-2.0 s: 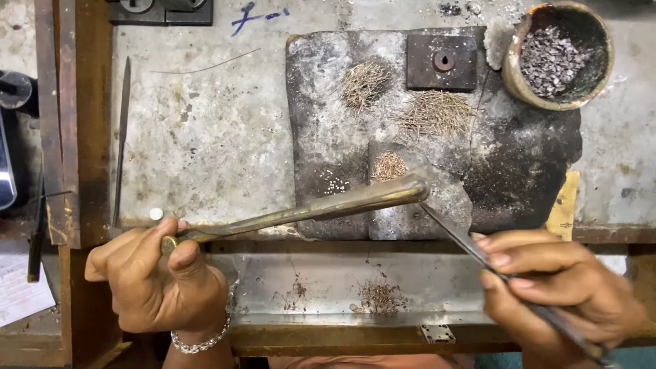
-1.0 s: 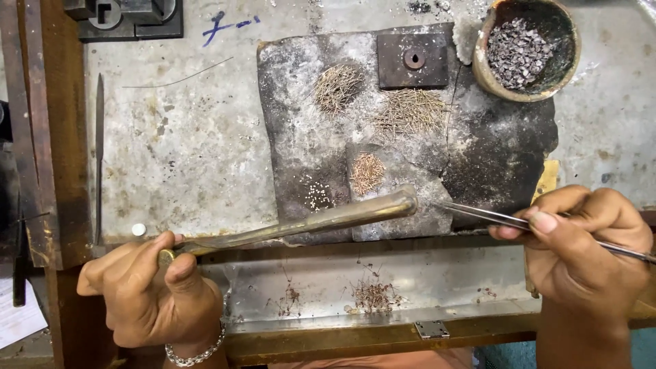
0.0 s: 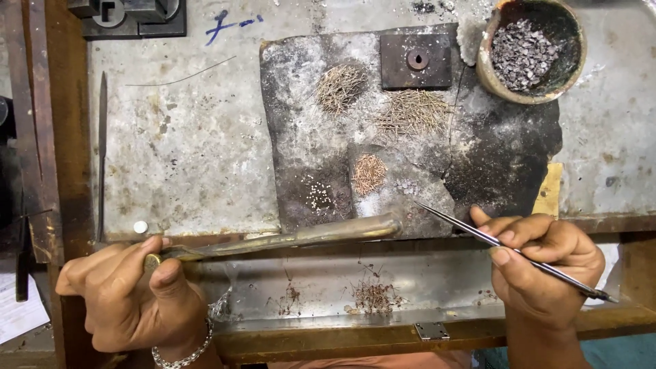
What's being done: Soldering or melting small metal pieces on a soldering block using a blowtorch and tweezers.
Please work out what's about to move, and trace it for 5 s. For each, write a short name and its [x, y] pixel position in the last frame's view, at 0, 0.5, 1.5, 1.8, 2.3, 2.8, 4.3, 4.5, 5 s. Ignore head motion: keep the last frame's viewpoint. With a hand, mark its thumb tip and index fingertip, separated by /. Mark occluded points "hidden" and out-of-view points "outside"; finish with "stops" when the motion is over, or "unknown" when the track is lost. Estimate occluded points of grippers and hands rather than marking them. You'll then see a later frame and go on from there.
brass blowtorch: [277, 241] [286, 251] [282, 258] [289, 256] [293, 255] [293, 254] [261, 249] stops
steel tweezers: [512, 250] [510, 264] [502, 270] stops
left hand: [159, 258]/[157, 244] [179, 268]/[173, 253] [171, 281]/[163, 262] [178, 270]/[175, 253] [180, 269]/[179, 251] [183, 266]/[180, 251] [149, 274]/[143, 260] stops
right hand: [498, 258]/[531, 259] [495, 267]/[524, 273] [487, 275]/[517, 279] [489, 273]/[517, 278] [487, 273]/[516, 280] [488, 274]/[517, 278] [491, 281]/[518, 274] [488, 276]/[515, 272] [489, 273]/[515, 272]

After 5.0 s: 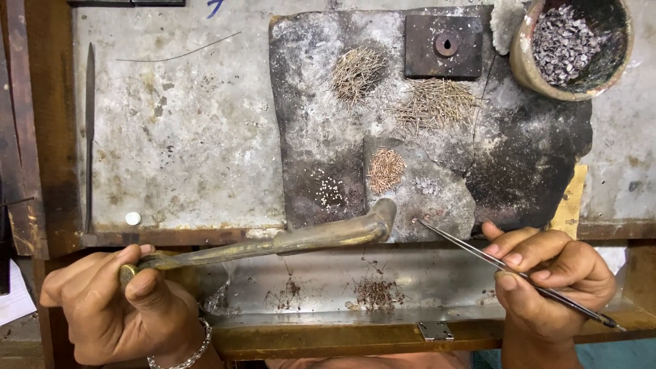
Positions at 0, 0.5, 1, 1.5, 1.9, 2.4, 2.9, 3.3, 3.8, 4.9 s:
brass blowtorch: [264, 246] [265, 248] [264, 249] [245, 232] [223, 222] [218, 224] [290, 260] [310, 257] [300, 261] [311, 257]
steel tweezers: [521, 275] [520, 273] [523, 275] [523, 297] [507, 233] [512, 248] [537, 285] [530, 282] stops
left hand: [140, 273]/[133, 254] [142, 275]/[135, 256] [139, 276]/[132, 255] [113, 277]/[111, 257] [82, 284]/[94, 263] [74, 287]/[88, 266] [170, 279]/[160, 257] [196, 270]/[190, 251] [181, 277]/[170, 256] [194, 267]/[187, 245]
right hand: [505, 279]/[535, 281] [505, 278]/[535, 278] [506, 279]/[538, 280] [510, 310]/[544, 298] [479, 230]/[524, 240] [491, 262]/[535, 260] [529, 291]/[556, 299] [525, 290]/[550, 294] [521, 294]/[550, 299] [517, 294]/[548, 299]

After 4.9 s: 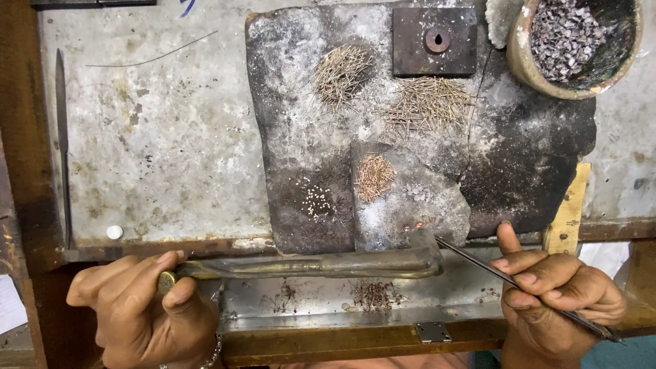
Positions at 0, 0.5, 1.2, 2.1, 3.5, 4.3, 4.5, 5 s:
brass blowtorch: [302, 266] [303, 265] [303, 266] [261, 261] [238, 237] [250, 246] [290, 247] [294, 244]
steel tweezers: [527, 289] [527, 290] [527, 292] [520, 288] [414, 311] [566, 294] [581, 284] [588, 243]
left hand: [179, 283]/[173, 259] [181, 281]/[173, 261] [183, 283]/[172, 259] [126, 288]/[126, 266] [100, 290]/[98, 270] [115, 302]/[116, 275] [171, 287]/[157, 264] [179, 280]/[165, 261]
right hand: [517, 298]/[549, 304] [517, 296]/[550, 305] [517, 299]/[549, 305] [517, 304]/[548, 306] [413, 325]/[430, 324] [630, 335]/[597, 307] [570, 297]/[622, 291] [591, 237]/[619, 251]

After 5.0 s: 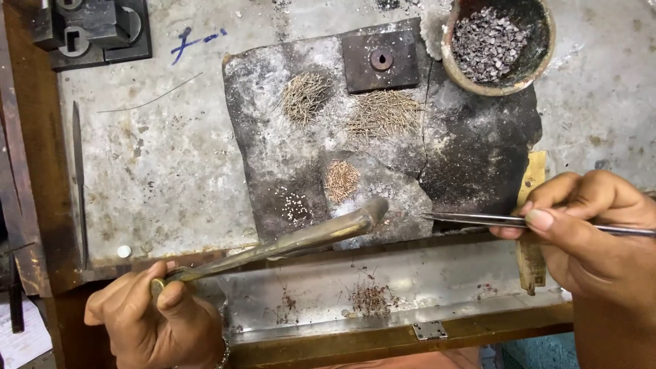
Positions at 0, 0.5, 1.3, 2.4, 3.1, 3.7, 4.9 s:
brass blowtorch: [274, 249] [274, 249] [293, 263] [289, 267] [279, 269] [286, 269] [296, 265]
steel tweezers: [538, 224] [541, 246] [513, 269] [501, 276] [512, 279] stops
left hand: [169, 284]/[160, 271] [170, 283]/[158, 272] [184, 284]/[177, 269] [174, 286]/[167, 270] [158, 288]/[155, 274] [167, 288]/[164, 276] [187, 283]/[179, 267]
right hand: [540, 218]/[564, 228] [530, 256]/[563, 250] [513, 280]/[531, 278] [499, 286]/[521, 289] [513, 290]/[532, 290] [507, 291]/[526, 290] [504, 290]/[524, 292]

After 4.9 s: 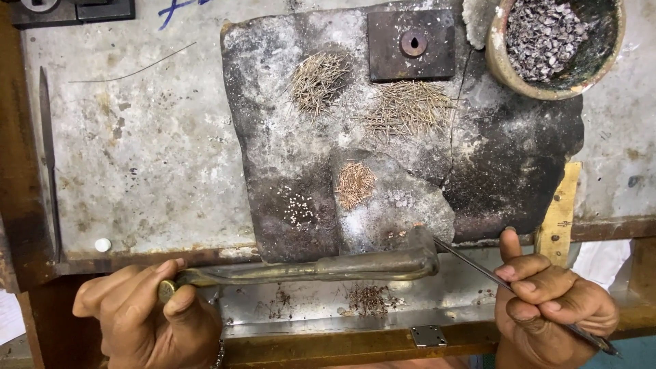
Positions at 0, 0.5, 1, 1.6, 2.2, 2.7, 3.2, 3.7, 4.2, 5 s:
brass blowtorch: [300, 272] [301, 271] [301, 270] [302, 270] [274, 269] [269, 269] [265, 266] [251, 261] [257, 249] [255, 248]
steel tweezers: [526, 297] [526, 297] [526, 298] [527, 299] [520, 295] [509, 303] [510, 306] [583, 290] [568, 204] [586, 183]
left hand: [178, 291]/[170, 269] [178, 290]/[171, 267] [179, 288]/[171, 266] [180, 287]/[171, 265] [141, 289]/[142, 274] [142, 295]/[136, 280] [135, 294]/[136, 276] [124, 296]/[121, 275] [136, 286]/[131, 272] [136, 287]/[124, 274]
right hand: [521, 307]/[545, 313] [521, 304]/[545, 309] [521, 310]/[549, 311] [522, 307]/[548, 314] [519, 315]/[549, 309] [495, 313]/[530, 312] [488, 313]/[526, 316] [575, 303]/[620, 291] [522, 192]/[573, 193] [555, 172]/[605, 180]

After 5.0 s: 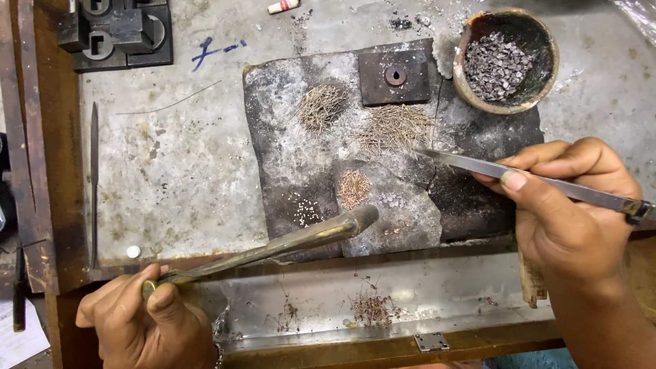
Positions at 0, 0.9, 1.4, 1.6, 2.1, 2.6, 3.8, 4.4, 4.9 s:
brass blowtorch: [263, 251] [263, 256] [263, 256] [260, 255] [255, 251] [282, 261] [297, 265] [301, 273] [300, 277]
steel tweezers: [535, 181] [542, 231] [537, 211] [531, 197] [526, 182] [526, 248] [511, 261] stops
left hand: [163, 281]/[152, 272] [161, 289]/[150, 277] [160, 287]/[152, 277] [155, 289]/[150, 277] [152, 287]/[146, 278] [177, 283]/[172, 272] [188, 284]/[182, 266] [188, 287]/[186, 270] [180, 290]/[186, 274]
right hand: [511, 175]/[549, 178] [532, 235]/[561, 230] [535, 215]/[557, 201] [517, 199]/[542, 186] [509, 188]/[543, 165] [527, 254]/[548, 264] [500, 267]/[533, 268] stops

